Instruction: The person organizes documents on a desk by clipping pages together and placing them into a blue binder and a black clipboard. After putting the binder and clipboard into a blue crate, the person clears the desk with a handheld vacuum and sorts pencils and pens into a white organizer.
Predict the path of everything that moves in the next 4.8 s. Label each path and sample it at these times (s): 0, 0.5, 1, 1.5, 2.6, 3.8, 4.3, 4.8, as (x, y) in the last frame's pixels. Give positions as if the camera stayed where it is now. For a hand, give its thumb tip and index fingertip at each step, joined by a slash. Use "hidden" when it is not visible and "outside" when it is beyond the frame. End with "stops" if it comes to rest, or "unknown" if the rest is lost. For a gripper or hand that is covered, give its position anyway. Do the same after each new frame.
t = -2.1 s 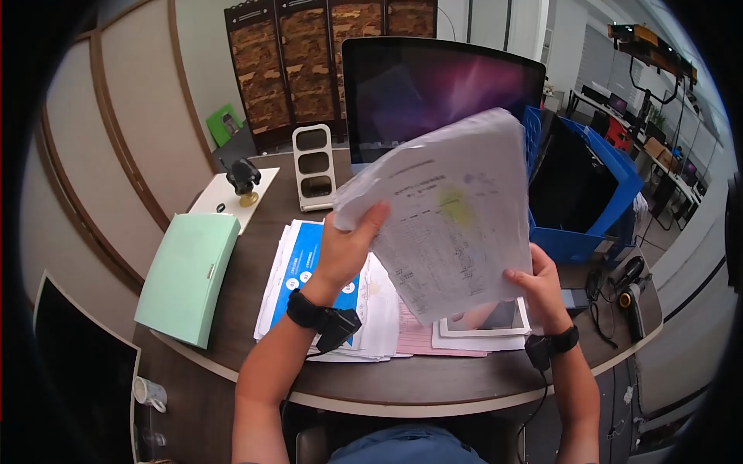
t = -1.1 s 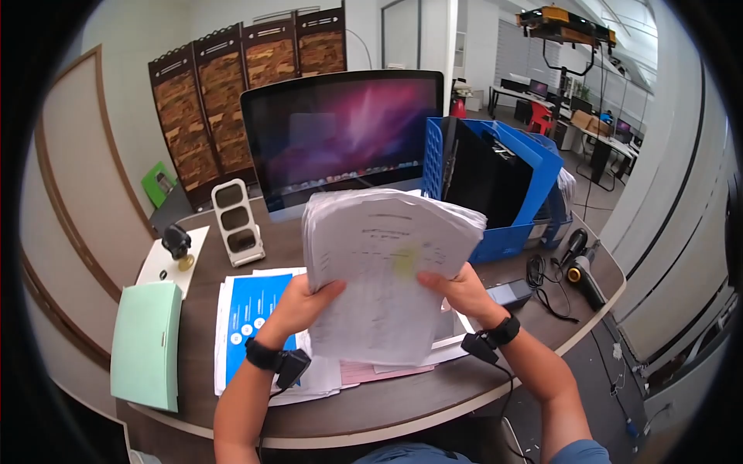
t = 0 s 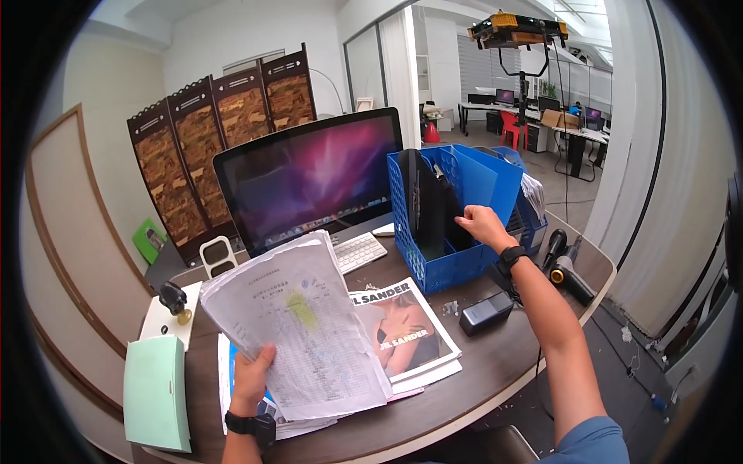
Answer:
stack of printed forms with yellow stain: (302, 331) (299, 332) (276, 319) (340, 366) (378, 375) stops
black clipboard: (448, 209) (459, 177) (387, 280) (413, 376) (324, 397) (445, 371) (342, 318) (342, 320)
left hand: (271, 348)/(272, 335) (269, 351)/(265, 335) (241, 340)/(244, 324) (309, 376)/(316, 371) (313, 329)/(315, 329) (366, 298)/(365, 300) (337, 298)/(342, 297) (328, 322)/(326, 323)
right hand: (458, 218)/(471, 223) (484, 173)/(489, 181) (445, 239)/(451, 253) (380, 327)/(374, 308) (391, 354)/(381, 342) (384, 346)/(375, 332) stops

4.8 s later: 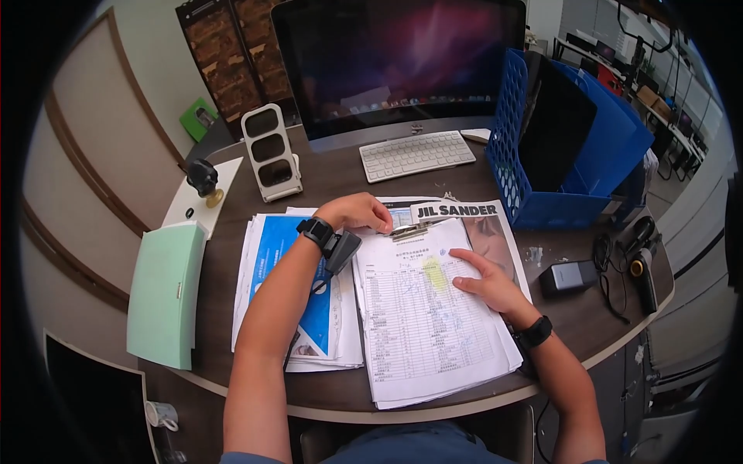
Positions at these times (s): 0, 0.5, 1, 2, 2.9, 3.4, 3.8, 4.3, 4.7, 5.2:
stack of printed forms with yellow stain: (430, 311) (429, 308) (438, 299) (621, 104) (601, 154) stops
black clipboard: (411, 233) (411, 231) (440, 283) (632, 100) hidden hidden hidden hidden hidden hidden
paper stack with blue cover page: (279, 273) (279, 273) (279, 273) (279, 273) (279, 273) (302, 287) (306, 288) (289, 257) (285, 269) (263, 257)
left hand: (390, 230)/(388, 231) (392, 227)/(387, 233) (391, 205)/(387, 205) (317, 274)/(333, 285) (276, 267)/(263, 254) (263, 279)/(246, 268) (277, 278)/(262, 276) (254, 268)/(262, 260) (253, 275)/(258, 266) (232, 273)/(229, 257)
right hand: (454, 283)/(449, 257) (456, 281)/(451, 255) (492, 264)/(504, 221) (644, 99)/(641, 102) (503, 271)/(512, 232) (492, 279)/(497, 240) (374, 288)/(379, 269) (342, 270)/(332, 258) (356, 278)/(354, 267) (360, 291)/(355, 279)

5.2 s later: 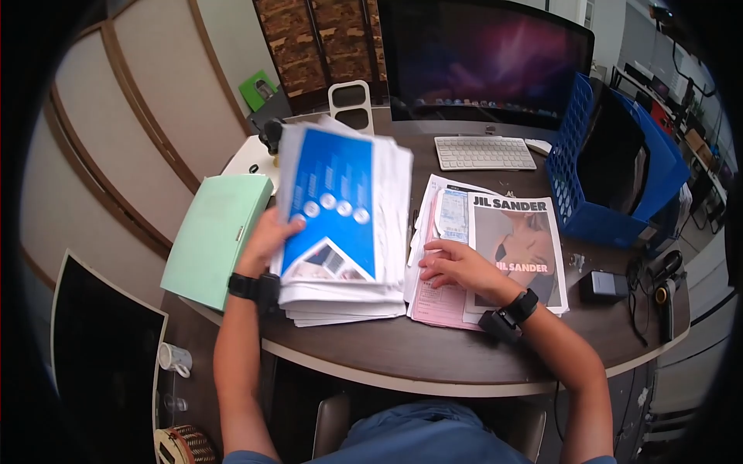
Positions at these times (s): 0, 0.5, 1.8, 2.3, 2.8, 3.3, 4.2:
paper stack with blue cover page: (339, 215) (408, 227) (456, 258) (484, 237) (490, 236) (479, 240) (510, 205)
stack of white text pages: (346, 313) (346, 313) (354, 248) (342, 214) (421, 220) (429, 213) hidden
left hand: (305, 224)/(303, 210) (372, 234)/(373, 214) (335, 244)/(323, 241) (302, 219)/(300, 194) (412, 219)/(418, 201) (437, 227)/(439, 205) (462, 229)/(464, 205)
right hand: (430, 259)/(424, 250) (455, 238)/(443, 233) (500, 265)/(493, 257) (520, 254)/(506, 239) (524, 249)/(503, 239) (526, 247)/(504, 240) (553, 251)/(541, 222)

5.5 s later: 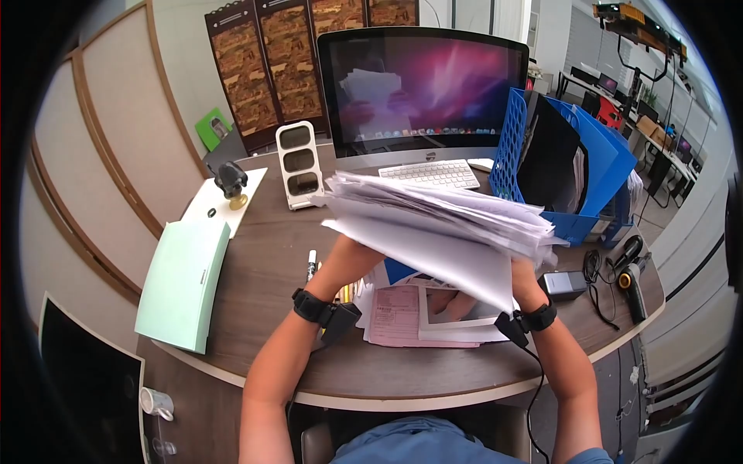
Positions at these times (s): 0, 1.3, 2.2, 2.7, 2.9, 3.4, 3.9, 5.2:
paper stack with blue cover page: (435, 232) (434, 252) (469, 197) (462, 221) (479, 212) (460, 244) (449, 273) (457, 251)
left hand: (393, 242)/(392, 219) (369, 258)/(369, 238) (419, 226)/(416, 207) (428, 241)/(426, 215) (414, 246)/(417, 232) (396, 214)/(405, 193) (387, 261)/(389, 242) (400, 265)/(399, 246)
right hand: (481, 250)/(486, 224) (505, 254)/(505, 238) (504, 243)/(504, 216) (500, 240)/(505, 206) (517, 222)/(517, 199) (537, 240)/(537, 218) (514, 268)/(505, 255) (511, 272)/(516, 252)

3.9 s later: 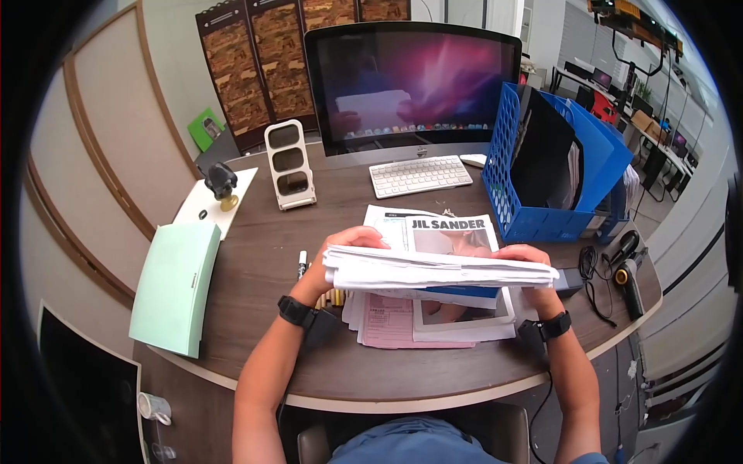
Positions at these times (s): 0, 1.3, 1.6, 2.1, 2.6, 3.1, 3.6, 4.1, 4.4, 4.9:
paper stack with blue cover page: (441, 273) (448, 250) (447, 269) (440, 223) (468, 218) (461, 220) (465, 220) (416, 179) (454, 201) (441, 250)
left hand: (377, 261)/(379, 242) (390, 266)/(389, 246) (383, 269)/(385, 253) (374, 250)/(380, 244) (398, 253)/(398, 232) (419, 253)/(420, 230) (411, 235)/(418, 230) (379, 205)/(390, 192) (372, 231)/(377, 203) (390, 246)/(392, 231)
right hand: (507, 267)/(499, 254) (505, 271)/(510, 250) (493, 280)/(498, 260) (506, 262)/(505, 239) (506, 232)/(507, 211) (491, 235)/(491, 213) (488, 254)/(490, 232) (502, 259)/(501, 233) (520, 242)/(524, 226) (506, 252)/(509, 235)

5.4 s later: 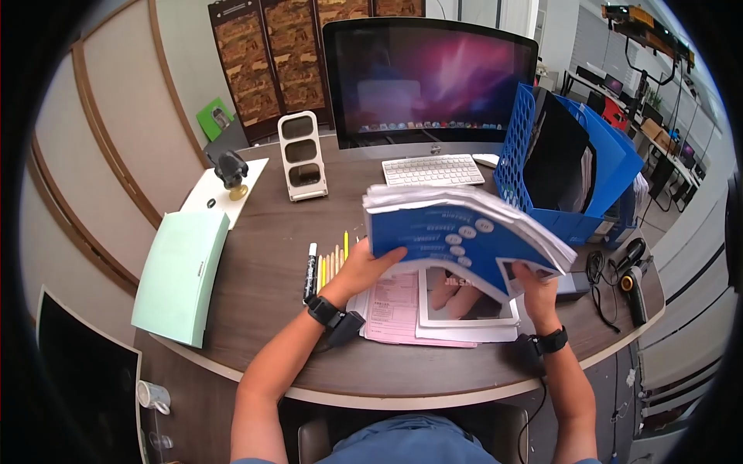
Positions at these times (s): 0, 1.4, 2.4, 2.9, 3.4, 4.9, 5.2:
paper stack with blue cover page: (462, 238) (479, 234) (461, 201) (457, 257) (456, 266) (357, 172) (328, 164)
blue binder: (615, 166) (615, 166) (615, 166) (615, 166) (615, 166) (608, 154) (525, 237)
left hand: (405, 250)/(408, 239) (447, 216)/(449, 190) (387, 214)/(390, 206) (397, 252)/(400, 233) (377, 240)/(380, 228) (270, 238)/(279, 217) (251, 237)/(263, 217)
right hand: (517, 264)/(523, 246) (506, 257)/(511, 235) (546, 231)/(543, 207) (513, 267)/(515, 248) (559, 254)/(548, 233) (663, 151)/(654, 143) (586, 163)/(575, 158)

